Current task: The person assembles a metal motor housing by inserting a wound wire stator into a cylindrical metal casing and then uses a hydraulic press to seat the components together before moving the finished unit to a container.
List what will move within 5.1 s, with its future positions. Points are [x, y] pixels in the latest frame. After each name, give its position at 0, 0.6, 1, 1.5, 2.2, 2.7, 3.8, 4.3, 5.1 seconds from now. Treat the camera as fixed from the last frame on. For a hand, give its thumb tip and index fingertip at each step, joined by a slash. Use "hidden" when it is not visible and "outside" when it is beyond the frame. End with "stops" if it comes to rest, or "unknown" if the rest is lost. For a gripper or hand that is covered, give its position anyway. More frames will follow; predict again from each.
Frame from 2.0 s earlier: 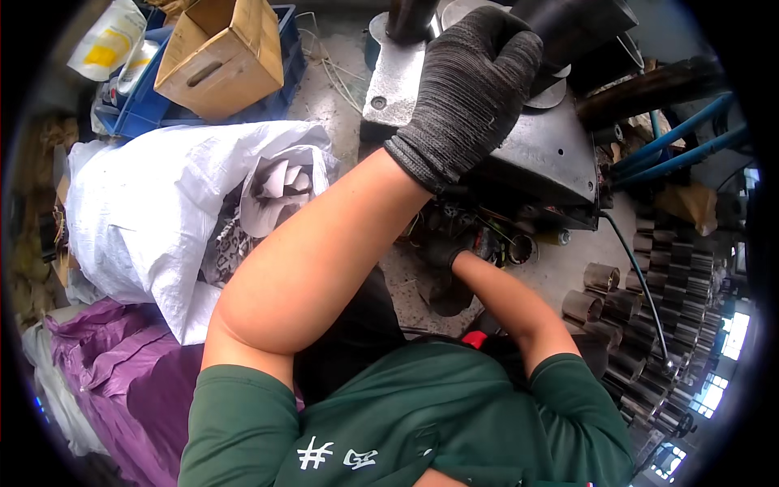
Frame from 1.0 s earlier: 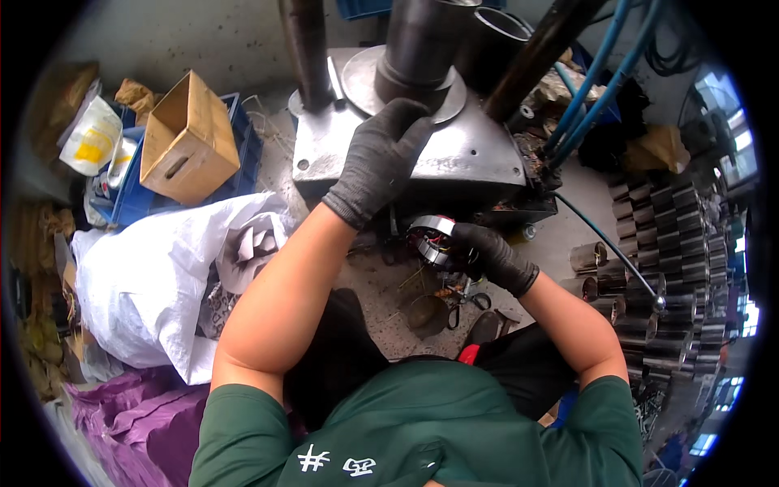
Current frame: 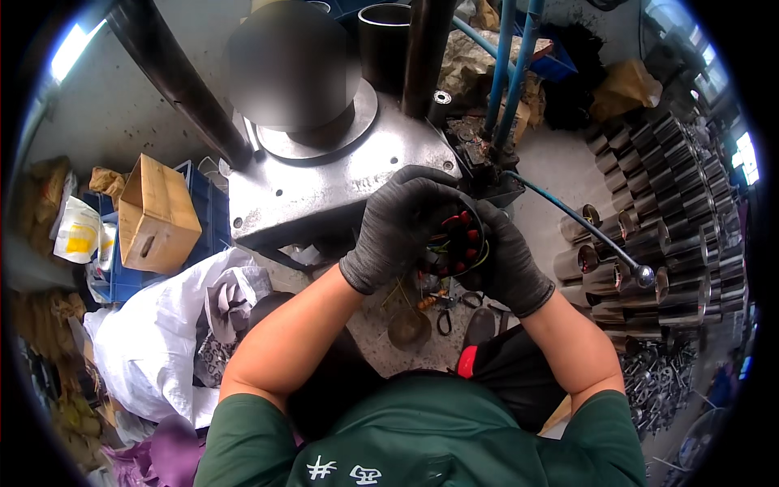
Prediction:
wound wire stator: [453, 236] [473, 202] [454, 192] [479, 198] [468, 216] [463, 217] [448, 221] [455, 218] [468, 230]
left hand: [447, 209]/[451, 189] [425, 187]/[439, 177] [425, 193]/[429, 173] [470, 258]/[453, 176] [462, 230]/[467, 195] [444, 210]/[440, 187] [443, 203]/[440, 194] [449, 205]/[444, 196] [452, 222]/[458, 197]
right hand: [482, 196]/[444, 199] [528, 175]/[473, 170] [519, 171]/[508, 157] [543, 176]/[472, 162] [511, 197]/[465, 184] [514, 190]/[465, 178] [471, 221]/[447, 212] [483, 213]/[449, 208] [515, 190]/[458, 186]

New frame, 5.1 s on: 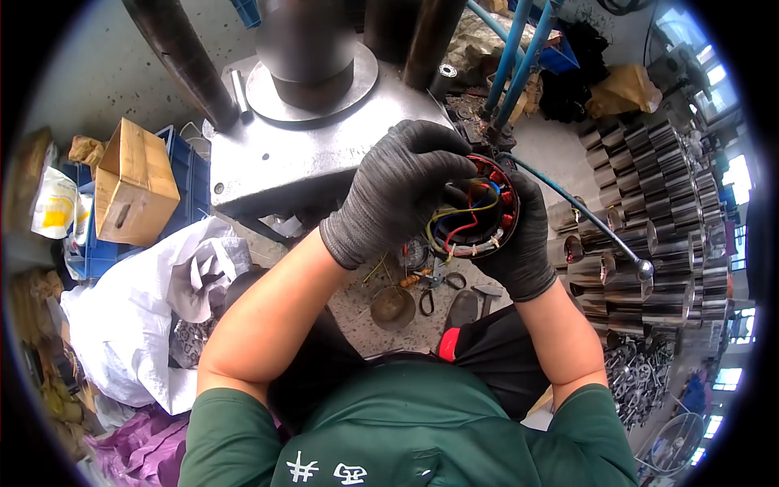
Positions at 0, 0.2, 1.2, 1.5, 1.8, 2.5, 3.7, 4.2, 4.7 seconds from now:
wound wire stator: [475, 207] [476, 208] [494, 181] [467, 184] outside outside outside stops
shiny cylindrical motor casing: [392, 308] [392, 308] [392, 308] [392, 308] [392, 308] [392, 308] [391, 308] [404, 298] [233, 29]
blue press lever with ball knob: [584, 211] [584, 211] [584, 211] [584, 211] [584, 211] [584, 211] [584, 211] [584, 211] [563, 148]
left hand: [459, 196]/[468, 170] [459, 196]/[479, 176] [462, 248]/[482, 174] [459, 184]/[461, 137] [346, 51]/[334, 10] outside [343, 321]/[368, 298] [386, 313]/[387, 299] [173, 101]/[166, 103]
right hand: [525, 171]/[464, 160] [520, 171]/[466, 161] [544, 160]/[486, 140] [518, 147]/[457, 138] [477, 138]/[452, 136] [477, 160]/[457, 163] [593, 207]/[571, 162] [644, 262]/[657, 258] [626, 143]/[651, 124]

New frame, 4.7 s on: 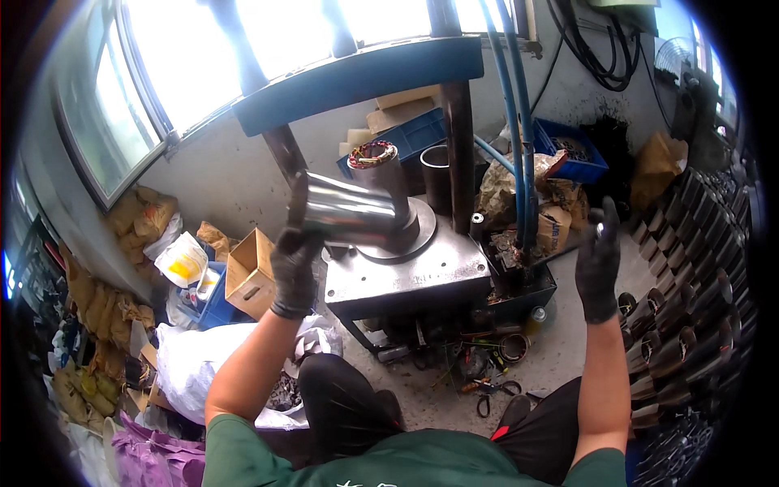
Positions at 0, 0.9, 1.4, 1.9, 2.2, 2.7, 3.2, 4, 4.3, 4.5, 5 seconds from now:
shiny cylindrical motor casing: [349, 213] [357, 130] [367, 129] [374, 129] [376, 126] [371, 136] stops
blue press lever with ball knob: [562, 252] [554, 255] [555, 256] [557, 260] [560, 267] [574, 308] [571, 311] [575, 307] [571, 303] [570, 278] [565, 284]
left hand: [320, 236]/[315, 235] [318, 112]/[321, 112] [340, 106]/[337, 114] [352, 108]/[344, 115] [350, 113]/[331, 97] [401, 242]/[385, 229] [401, 236]/[378, 213] stops
right hand: [590, 227]/[604, 200] [586, 192]/[585, 187] [578, 193]/[582, 188] [582, 211]/[578, 210] [577, 243]/[577, 226] [590, 372]/[590, 368] [578, 374]/[580, 367] [588, 369]/[582, 362] [584, 360]/[581, 350] [588, 271]/[586, 239] [591, 307]/[586, 294]

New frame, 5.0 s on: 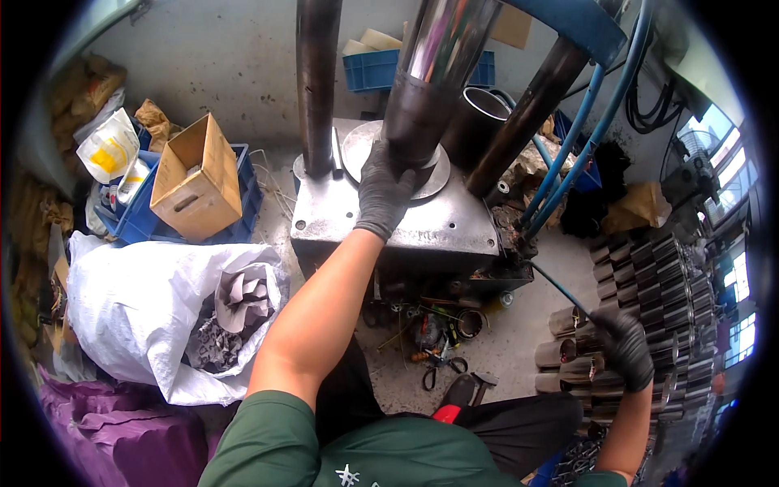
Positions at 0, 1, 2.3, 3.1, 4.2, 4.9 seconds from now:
blue press lever with ball knob: [562, 290] [558, 315] [557, 311] stops
right hand: [600, 329]/[598, 315] [564, 385]/[563, 374] [567, 380]/[566, 371] [576, 372]/[571, 361] [584, 365]/[578, 352] [585, 368]/[575, 355]

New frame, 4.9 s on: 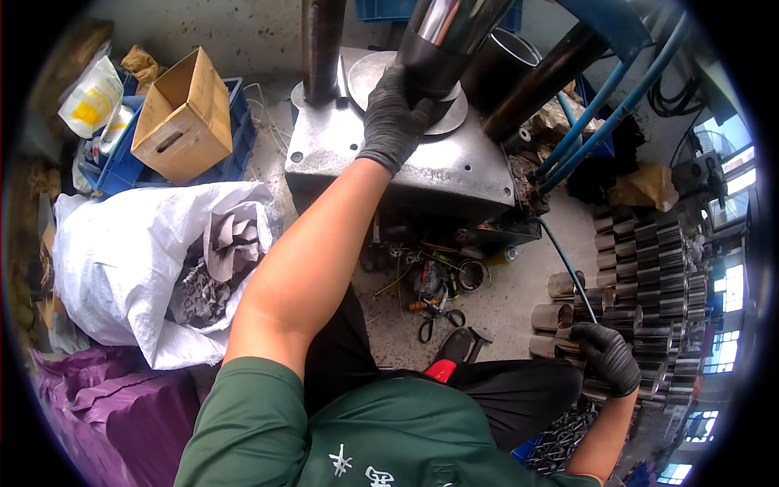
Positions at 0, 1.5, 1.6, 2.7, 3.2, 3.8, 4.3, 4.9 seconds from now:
shiny cylindrical motor casing: [454, 22] [454, 22] [454, 22] [454, 22] [454, 22] [454, 22] [479, 23] [477, 214]
dark steel guide sleeve: [431, 68] [431, 68] [431, 68] [431, 68] [431, 68] [431, 68] [425, 75] [472, 144]
blue press lever with ball knob: [571, 270] [591, 210] [590, 199] [591, 211] [600, 222] [579, 269] stops
left hand: [432, 101]/[415, 64] [393, 74]/[391, 56] [389, 69]/[385, 50] [425, 136]/[426, 138] [479, 281]/[478, 268] [480, 132]/[475, 130] [442, 101]/[459, 94] [458, 120]/[455, 114]
right hand: [590, 340]/[581, 325] [655, 161]/[654, 164] [658, 160]/[656, 163] [658, 155]/[652, 155] [656, 189]/[667, 169] [539, 54]/[538, 35] [467, 14]/[457, 5] [459, 255]/[466, 247]

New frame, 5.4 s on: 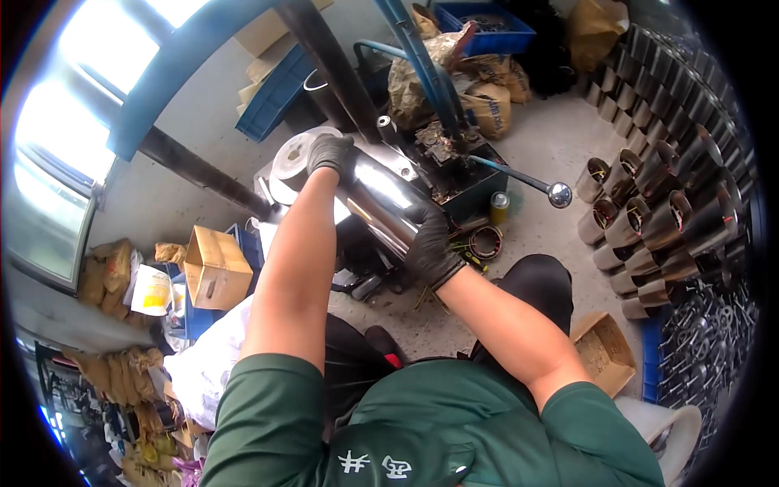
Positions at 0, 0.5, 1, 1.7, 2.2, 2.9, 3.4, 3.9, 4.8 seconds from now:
shiny cylindrical motor casing: [387, 209] [402, 216] [415, 200] [410, 223] [403, 214] [447, 264] [562, 235] [584, 246] [580, 190]
dark steel guide sleeve: [349, 169] [365, 167] [369, 167] [363, 170] [366, 174] [359, 180] [358, 186] [356, 184] [355, 191]
left hand: [343, 156]/[339, 151] [361, 132]/[354, 139] [353, 133]/[350, 137] [339, 137]/[330, 130] [356, 145]/[360, 142] [322, 139]/[316, 144] [317, 138]/[314, 143] [324, 135]/[325, 143] [316, 151]/[317, 147]
right hand: [406, 207]/[403, 213] [430, 218]/[420, 223] [415, 232]/[404, 232] [443, 219]/[419, 205] [435, 211]/[425, 210] [457, 294]/[445, 290] [556, 237]/[558, 235] [562, 256]/[564, 257] [560, 219]/[557, 209]

